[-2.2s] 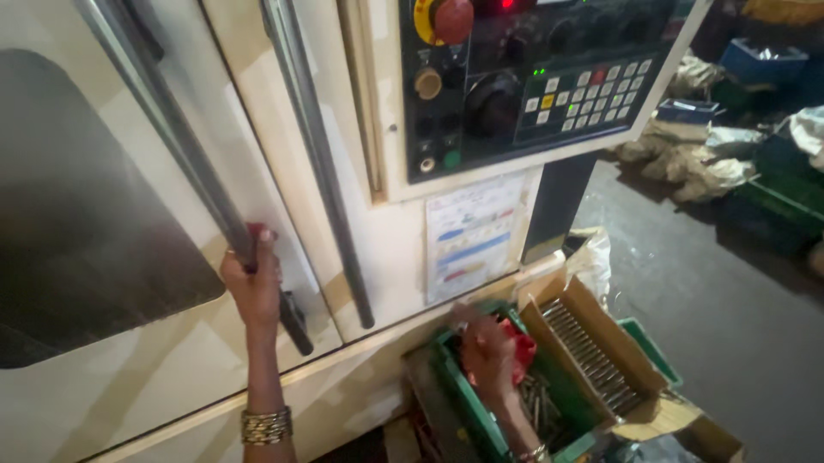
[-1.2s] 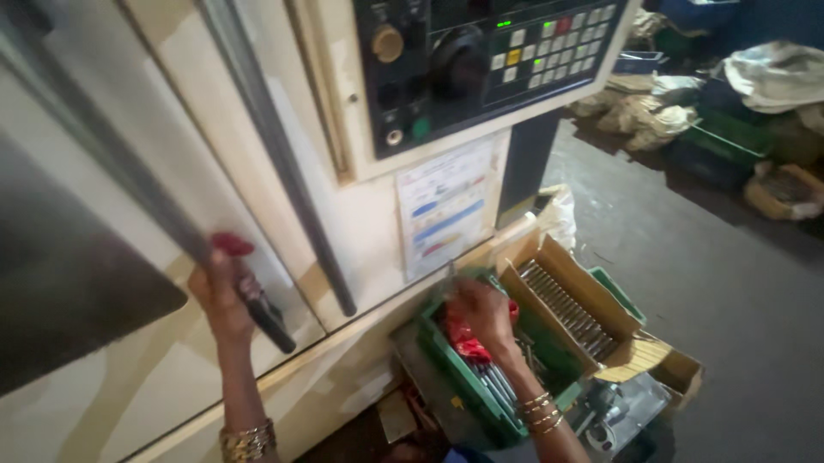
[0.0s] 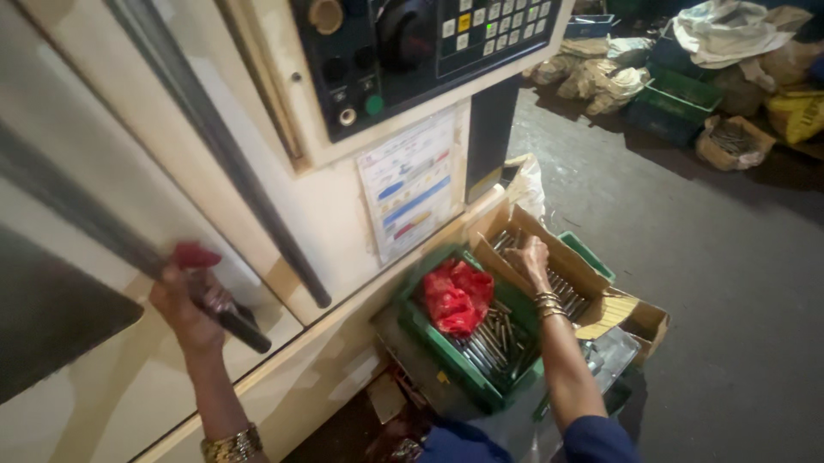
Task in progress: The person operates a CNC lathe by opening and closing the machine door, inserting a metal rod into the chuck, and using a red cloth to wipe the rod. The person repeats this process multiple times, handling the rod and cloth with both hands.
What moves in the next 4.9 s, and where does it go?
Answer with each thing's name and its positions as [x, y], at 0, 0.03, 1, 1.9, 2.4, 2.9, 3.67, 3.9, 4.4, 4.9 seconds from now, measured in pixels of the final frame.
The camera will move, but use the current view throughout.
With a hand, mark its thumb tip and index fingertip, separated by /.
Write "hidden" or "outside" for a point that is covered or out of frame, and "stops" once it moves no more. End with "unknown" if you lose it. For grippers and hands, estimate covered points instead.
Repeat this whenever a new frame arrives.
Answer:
small red cloth: [194, 256] [195, 256] [200, 256] [203, 257] [207, 260] [209, 260] [218, 266] [211, 271] [219, 270] [219, 272]
left hand: [165, 271]/[197, 252] [164, 271]/[197, 252] [172, 272]/[208, 263] [178, 271]/[208, 258] [188, 272]/[206, 267] [191, 273]/[215, 262] [224, 269]/[237, 274] [218, 275]/[231, 277] [225, 274]/[241, 283] [224, 273]/[241, 284]
right hand: [501, 247]/[523, 242] [502, 247]/[523, 242] [583, 289]/[584, 288] [567, 318]/[579, 297] [439, 304]/[441, 272] [422, 293]/[429, 277] [231, 193]/[252, 212] [228, 199]/[256, 227] [251, 198]/[267, 224] [255, 199]/[267, 225]

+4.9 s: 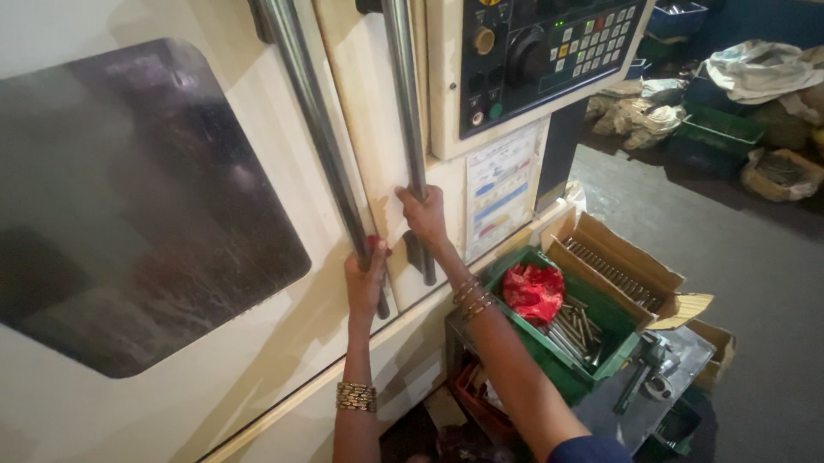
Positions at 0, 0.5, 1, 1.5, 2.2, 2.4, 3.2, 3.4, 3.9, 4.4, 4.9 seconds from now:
small red cloth: [375, 243] [374, 243] [374, 243] [373, 242] [379, 230] [380, 227] [374, 222] stops
left hand: [382, 243]/[387, 255] [381, 244]/[387, 253] [380, 243]/[386, 255] [381, 244]/[386, 255] [375, 230]/[384, 232] [372, 214]/[383, 223] [372, 213]/[383, 214] [372, 214]/[382, 217] [372, 215]/[378, 221] [370, 214]/[376, 225] [366, 213]/[368, 220]

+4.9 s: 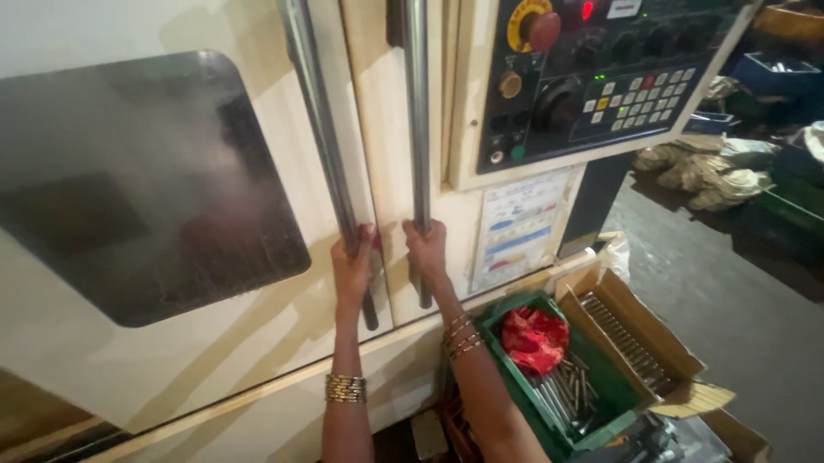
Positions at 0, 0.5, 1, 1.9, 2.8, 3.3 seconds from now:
cream sliding door with window: [196, 201] [180, 208] [52, 221] outside outside outside
narrow cream sliding door with bar handle: [404, 167] [401, 165] [408, 149] [410, 193] stops
small red cloth: [373, 238] hidden hidden [74, 325] [60, 335] [60, 344]
metal rod: hidden hidden hidden [180, 199] [238, 199] [238, 199]
left hand: [370, 230]/[374, 236] [354, 231]/[356, 247] [262, 253]/[264, 261] [66, 322]/[80, 321] [65, 328]/[82, 337] [60, 338]/[77, 344]
right hand: [406, 223]/[410, 236] [408, 226]/[414, 238] [412, 228]/[418, 243] [301, 292]/[312, 267] [243, 196]/[241, 200] [239, 196]/[239, 196]

